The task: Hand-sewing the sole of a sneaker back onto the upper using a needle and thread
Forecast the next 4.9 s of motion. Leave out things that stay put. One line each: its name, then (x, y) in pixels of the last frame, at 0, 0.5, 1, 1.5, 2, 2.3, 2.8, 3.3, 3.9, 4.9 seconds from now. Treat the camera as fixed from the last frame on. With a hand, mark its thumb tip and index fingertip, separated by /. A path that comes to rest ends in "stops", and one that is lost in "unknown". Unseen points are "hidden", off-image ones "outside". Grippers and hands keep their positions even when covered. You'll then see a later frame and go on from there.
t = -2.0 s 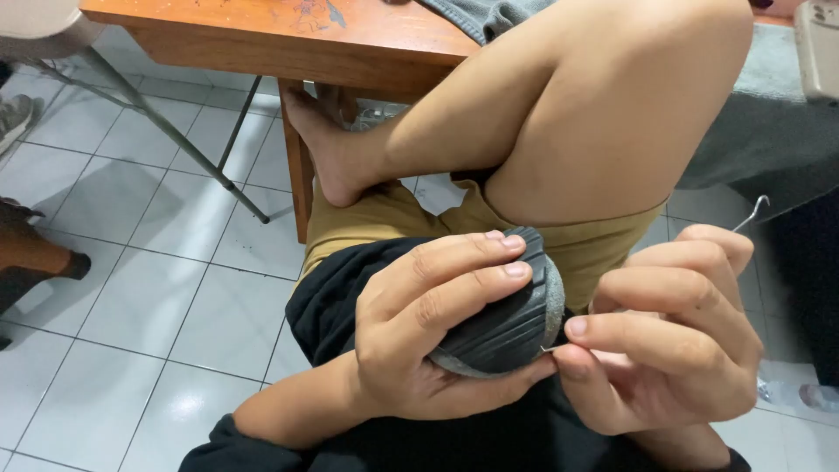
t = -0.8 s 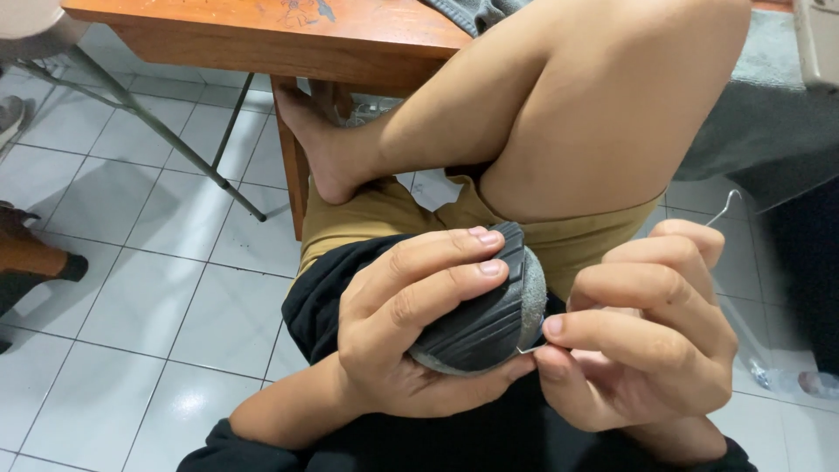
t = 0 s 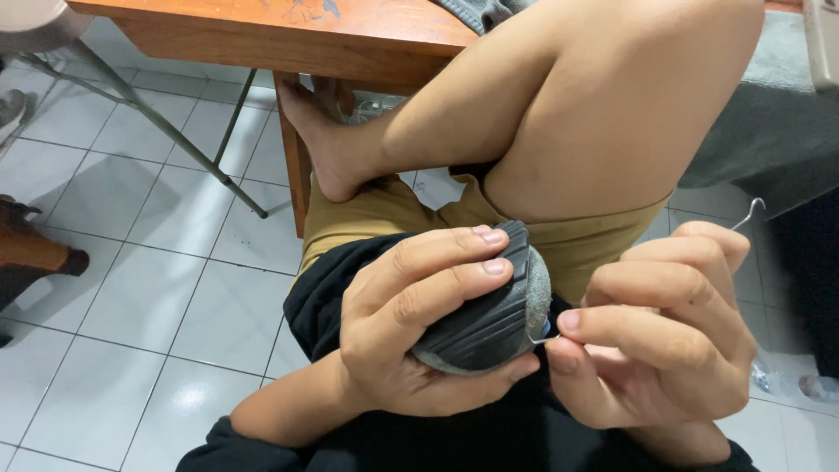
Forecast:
left hand: (533, 363)/(496, 268) (531, 363)/(494, 268) (529, 361)/(493, 269) (523, 350)/(487, 260) (525, 359)/(488, 263) (524, 355)/(488, 263) (522, 350)/(488, 259) (525, 355)/(489, 264) (522, 353)/(485, 263) (519, 350)/(480, 257)
right hand: (559, 337)/(576, 316) (555, 340)/(573, 319) (551, 348)/(565, 327) (543, 334)/(563, 310) (547, 342)/(567, 318) (545, 336)/(566, 316) (560, 320)/(582, 300) (545, 338)/(566, 318) (543, 338)/(564, 310) (547, 329)/(567, 309)

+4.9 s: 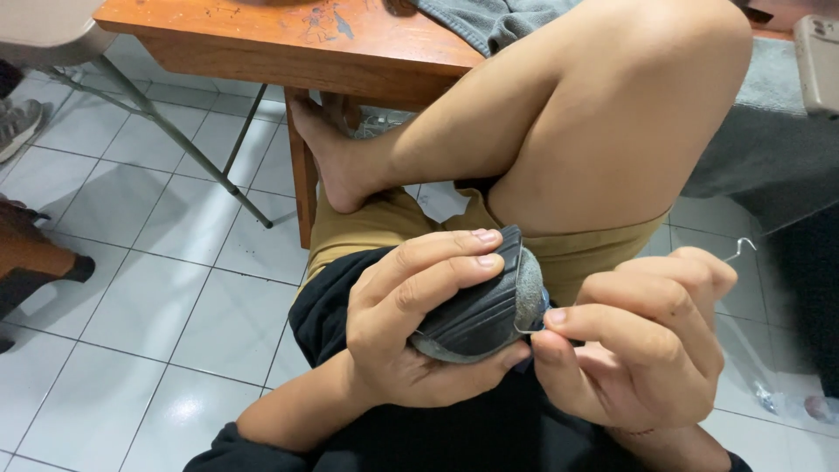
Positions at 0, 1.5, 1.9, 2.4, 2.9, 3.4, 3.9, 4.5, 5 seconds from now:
right hand: (549, 332)/(567, 314) (550, 336)/(569, 315) (545, 336)/(565, 315) (545, 348)/(558, 334) (550, 348)/(568, 330) (545, 348)/(563, 330) (546, 344)/(560, 322) (561, 327)/(578, 309) (554, 316)/(571, 303)

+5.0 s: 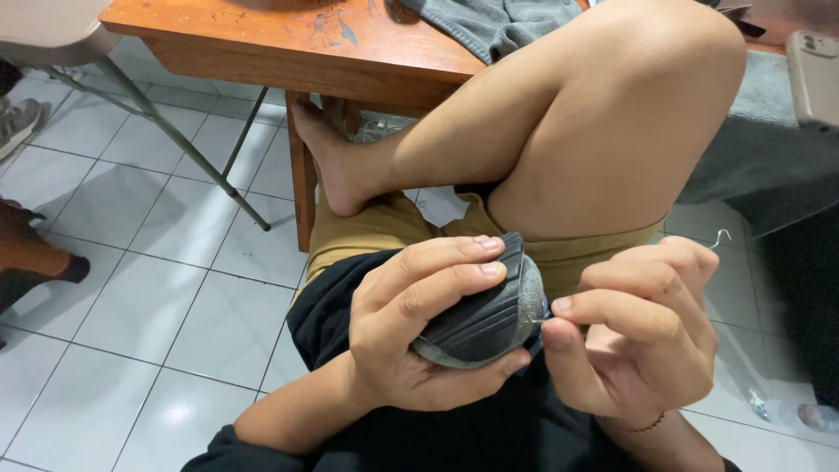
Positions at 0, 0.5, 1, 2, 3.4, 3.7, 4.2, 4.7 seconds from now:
right hand: (555, 317)/(571, 305) (554, 326)/(568, 311) (553, 341)/(567, 317) (548, 345)/(565, 324) (548, 341)/(567, 320) (547, 339)/(568, 319) (539, 326)/(559, 313) (551, 345)/(574, 320)

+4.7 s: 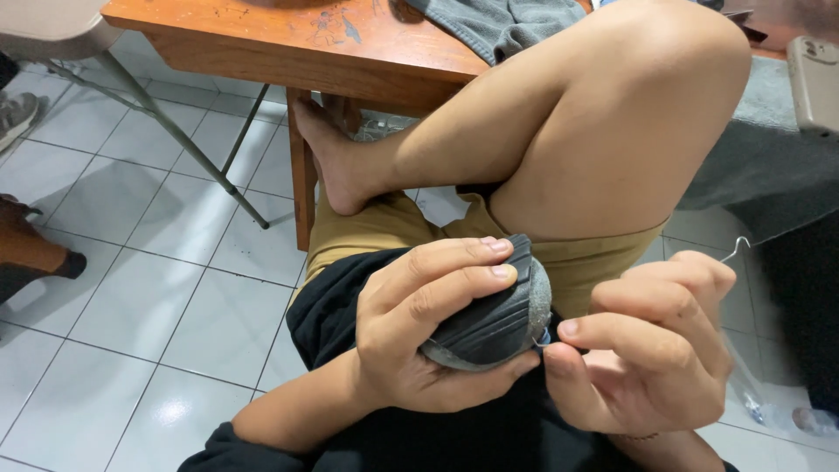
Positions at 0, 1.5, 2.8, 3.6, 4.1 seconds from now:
thin metal hooked tool: (641, 300) (621, 298) (613, 302) (617, 308) (625, 300)
right hand: (556, 345)/(578, 321) (558, 310)/(575, 301) (561, 321)/(568, 317) (544, 331)/(557, 327) (559, 313)/(574, 308)

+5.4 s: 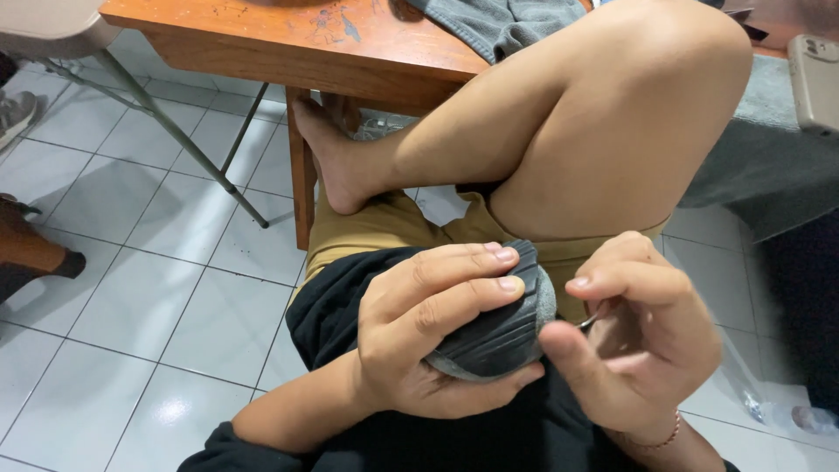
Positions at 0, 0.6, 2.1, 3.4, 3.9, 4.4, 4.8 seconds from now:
thin metal hooked tool: (599, 313) (617, 299) stops
right hand: (556, 319)/(585, 286) (598, 334)/(593, 312) (568, 320)/(576, 305) (571, 330)/(575, 311) (570, 328)/(576, 313) stops

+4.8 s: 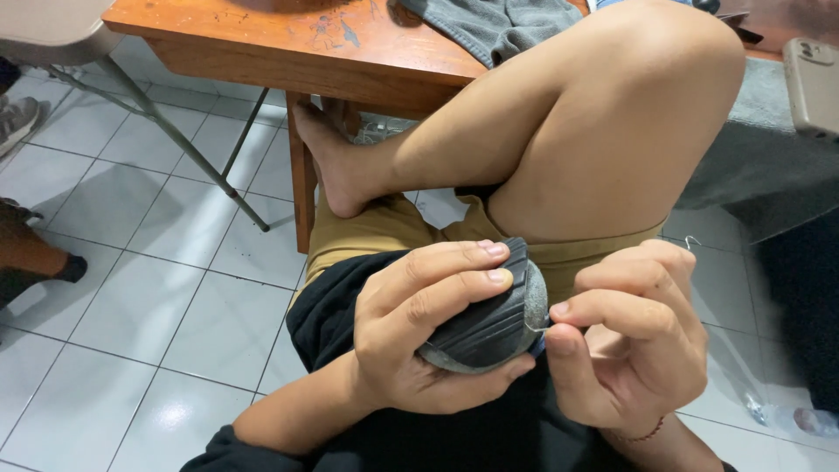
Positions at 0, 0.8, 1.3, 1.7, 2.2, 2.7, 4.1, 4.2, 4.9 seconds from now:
thin metal hooked tool: (612, 292) (631, 280) (620, 294) (625, 287) (628, 284) (631, 284) (597, 326) (597, 309) (617, 302)
left hand: (525, 361)/(498, 277) (533, 367)/(501, 281) (527, 360)/(499, 276) (524, 357)/(498, 273) (527, 361)/(497, 276) (523, 359)/(494, 275) (530, 363)/(500, 278) (529, 365)/(500, 278) (536, 371)/(508, 292)
right hand: (562, 324)/(569, 313) (571, 306)/(581, 296) (563, 337)/(575, 317) (559, 316)/(570, 306) (564, 309)/(575, 299) (563, 303)/(575, 296) (565, 335)/(570, 325) (559, 331)/(565, 317) (562, 334)/(569, 330)

